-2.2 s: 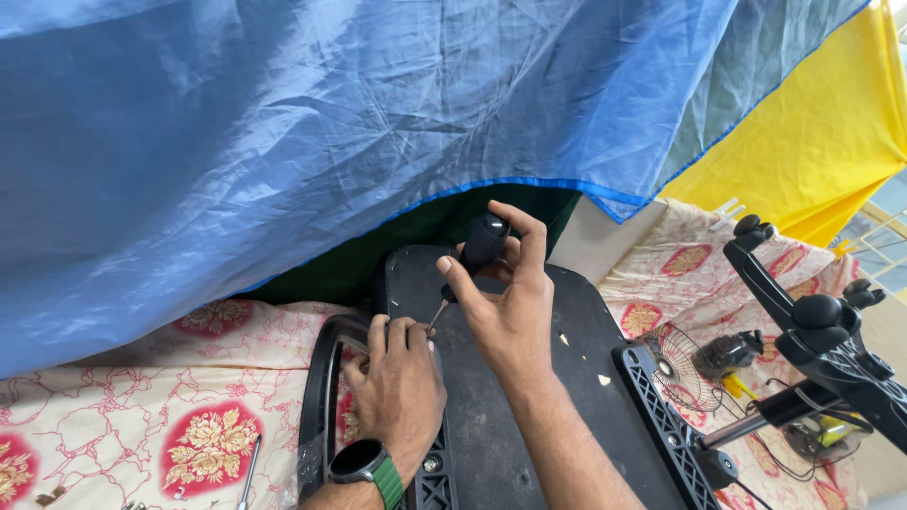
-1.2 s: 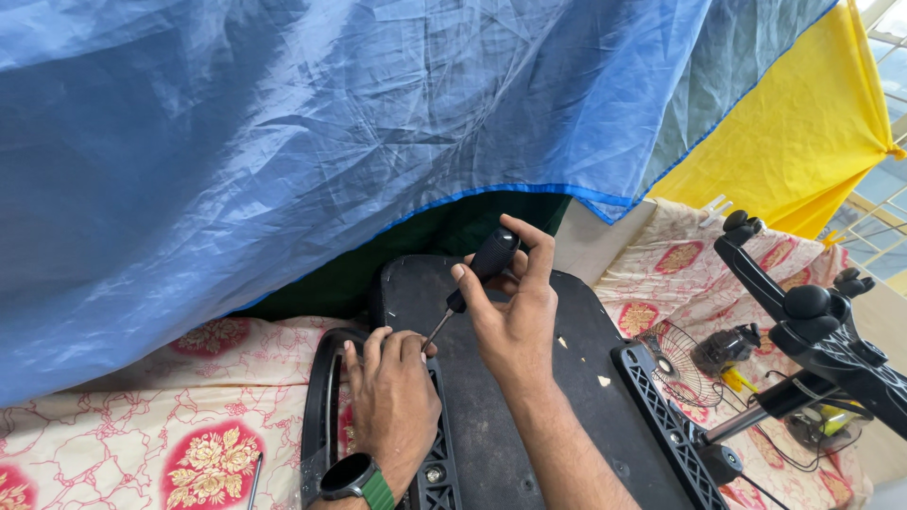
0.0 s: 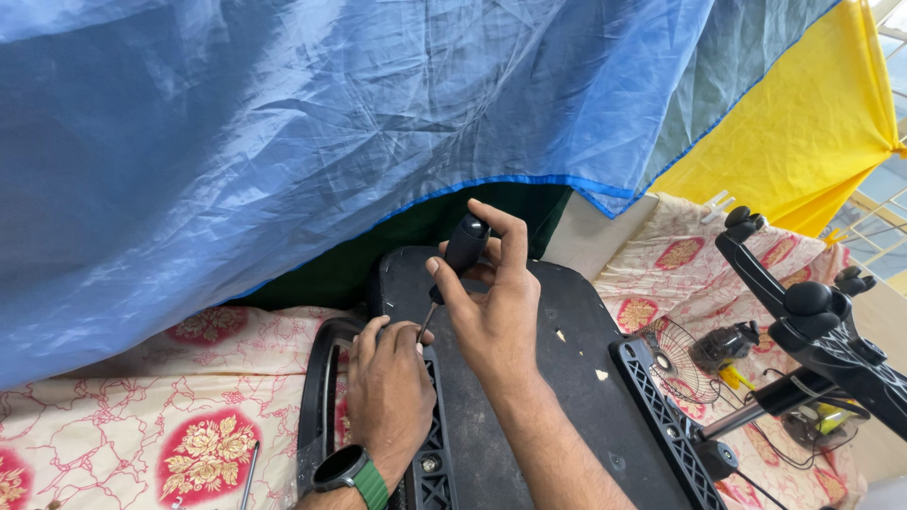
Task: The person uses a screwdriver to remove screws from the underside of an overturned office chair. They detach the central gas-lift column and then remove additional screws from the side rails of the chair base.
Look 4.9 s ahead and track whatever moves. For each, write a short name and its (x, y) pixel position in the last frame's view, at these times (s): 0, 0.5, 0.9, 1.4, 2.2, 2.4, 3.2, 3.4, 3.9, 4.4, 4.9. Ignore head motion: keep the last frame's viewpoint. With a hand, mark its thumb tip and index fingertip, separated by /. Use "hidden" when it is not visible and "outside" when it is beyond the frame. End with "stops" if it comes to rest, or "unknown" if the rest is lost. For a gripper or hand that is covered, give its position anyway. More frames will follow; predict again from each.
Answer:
black-handled screwdriver: (452, 269) (471, 266) (461, 268) (459, 269) (455, 271) (457, 269) (451, 270) (456, 272) (453, 271) (465, 278) (468, 275)
right hand: (433, 259)/(473, 205) (462, 240)/(501, 203) (452, 246)/(481, 200) (449, 246)/(473, 201) (449, 259)/(470, 207) (445, 252)/(467, 202) (448, 226)/(465, 217) (456, 225)/(464, 232) (435, 243)/(470, 263) (454, 251)/(479, 253) (454, 257)/(476, 254)

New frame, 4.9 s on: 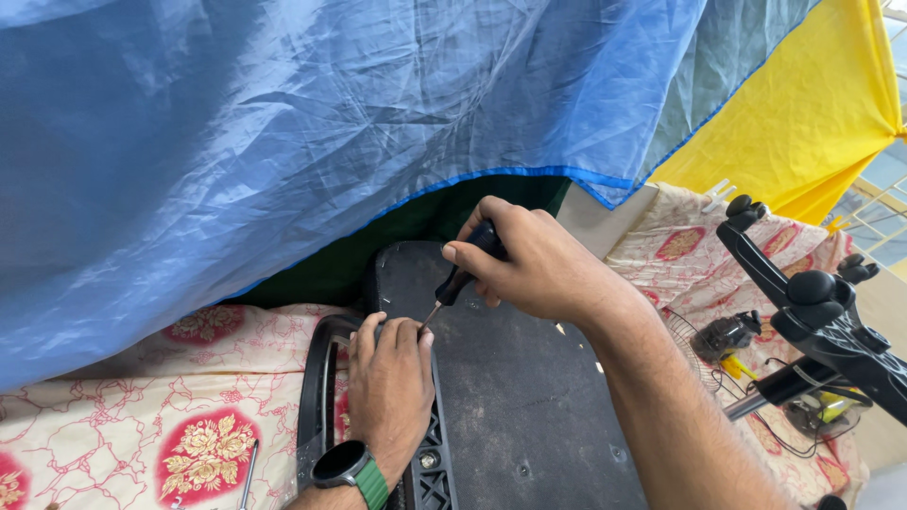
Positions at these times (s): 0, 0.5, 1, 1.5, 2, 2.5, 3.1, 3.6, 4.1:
black-handled screwdriver: (462, 271) (456, 275) (454, 276) (459, 279) (457, 281) (442, 280) (461, 273) stops
right hand: (446, 252)/(469, 249) (441, 247)/(497, 289) (441, 271)/(475, 277) (455, 287)/(460, 270) (455, 294)/(448, 271) (420, 264)/(428, 254) (442, 270)/(452, 228) (435, 219)/(467, 230) (442, 237)/(480, 200)

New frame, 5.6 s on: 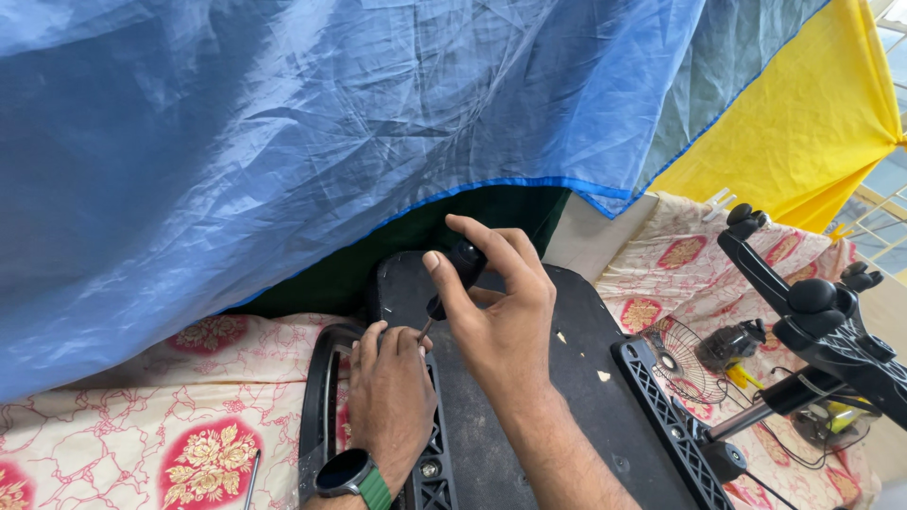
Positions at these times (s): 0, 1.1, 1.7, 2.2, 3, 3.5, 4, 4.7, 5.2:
right hand: (432, 258)/(449, 219) (436, 253)/(453, 209) (446, 252)/(462, 220) (458, 256)/(464, 223) (461, 254)/(472, 215) (456, 257)/(466, 224) (480, 253)/(477, 212) (448, 258)/(454, 227) (465, 258)/(474, 224)

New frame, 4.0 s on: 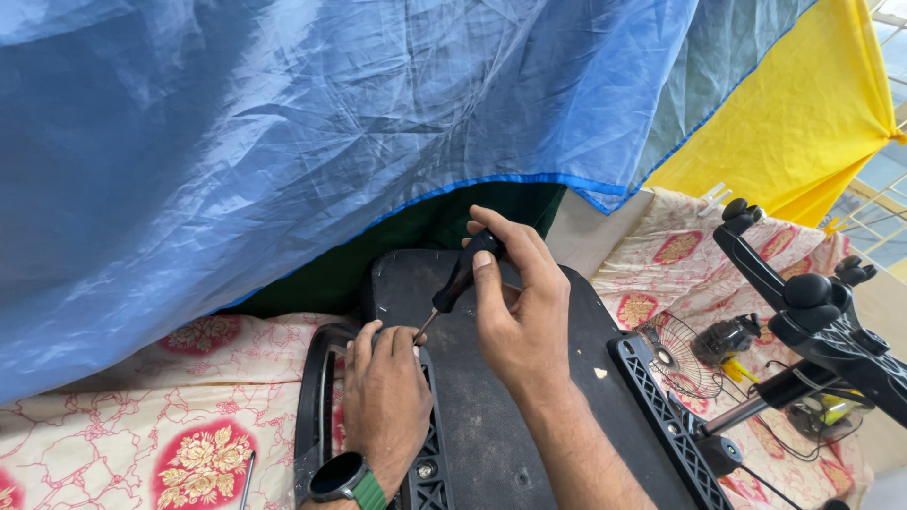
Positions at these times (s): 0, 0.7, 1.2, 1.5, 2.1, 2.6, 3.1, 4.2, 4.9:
left hand: (421, 355)/(413, 331) (422, 353)/(414, 332) (420, 356)/(414, 333) (420, 355)/(413, 333) (421, 351)/(413, 332) (419, 354)/(411, 331) (420, 352)/(411, 333) (420, 353)/(412, 335) (423, 348)/(343, 323)
right hand: (476, 249)/(472, 207) (443, 254)/(449, 223) (461, 254)/(470, 219) (478, 248)/(479, 209) (447, 247)/(462, 216) (464, 251)/(466, 220) (476, 246)/(479, 209) (459, 261)/(461, 198) (483, 258)/(488, 205)

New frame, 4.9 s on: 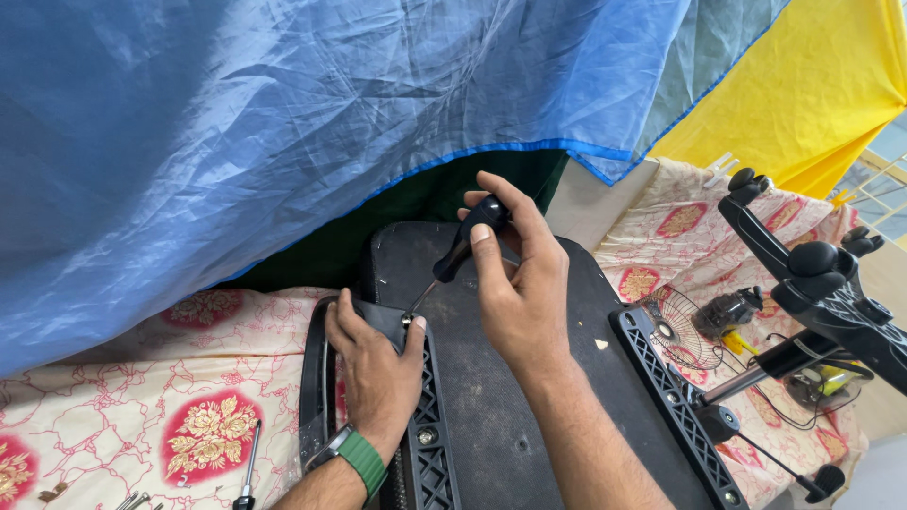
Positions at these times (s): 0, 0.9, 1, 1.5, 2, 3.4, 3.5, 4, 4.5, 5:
left hand: (420, 321)/(339, 297) (392, 313)/(394, 363) (392, 312)/(393, 362) (390, 310)/(390, 365) (389, 311)/(386, 369) (395, 314)/(390, 376) (395, 314)/(391, 377) (394, 315)/(393, 378) (394, 315)/(390, 377) (383, 331)/(350, 356)
right hand: (477, 224)/(481, 169) (461, 223)/(477, 176) (465, 220)/(476, 171) (448, 210)/(467, 175) (445, 224)/(462, 168) (487, 229)/(493, 174) (477, 230)/(484, 179) (452, 233)/(465, 183) (462, 226)/(477, 185) (463, 238)/(481, 193)

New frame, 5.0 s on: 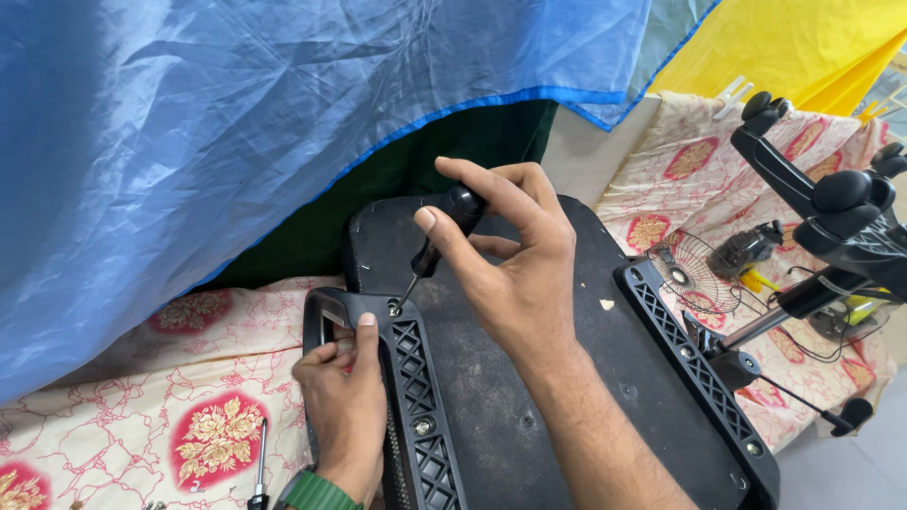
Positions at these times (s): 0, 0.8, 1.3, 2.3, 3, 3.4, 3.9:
black-handled screwdriver: (438, 244) (470, 232) (491, 274) (480, 291) (482, 288) (484, 286) (476, 293)
left hand: (371, 320)/(343, 349) (406, 312)/(396, 299) (402, 316)/(387, 309) (438, 331)/(387, 288) (437, 328)/(401, 295) (429, 305)/(368, 280) (405, 315)/(400, 349)
right hand: (428, 217)/(441, 162) (496, 199)/(517, 140) (555, 260)/(552, 254) (541, 274)/(531, 289) (541, 276)/(531, 289) (545, 274)/(535, 287) (540, 276)/(527, 288)

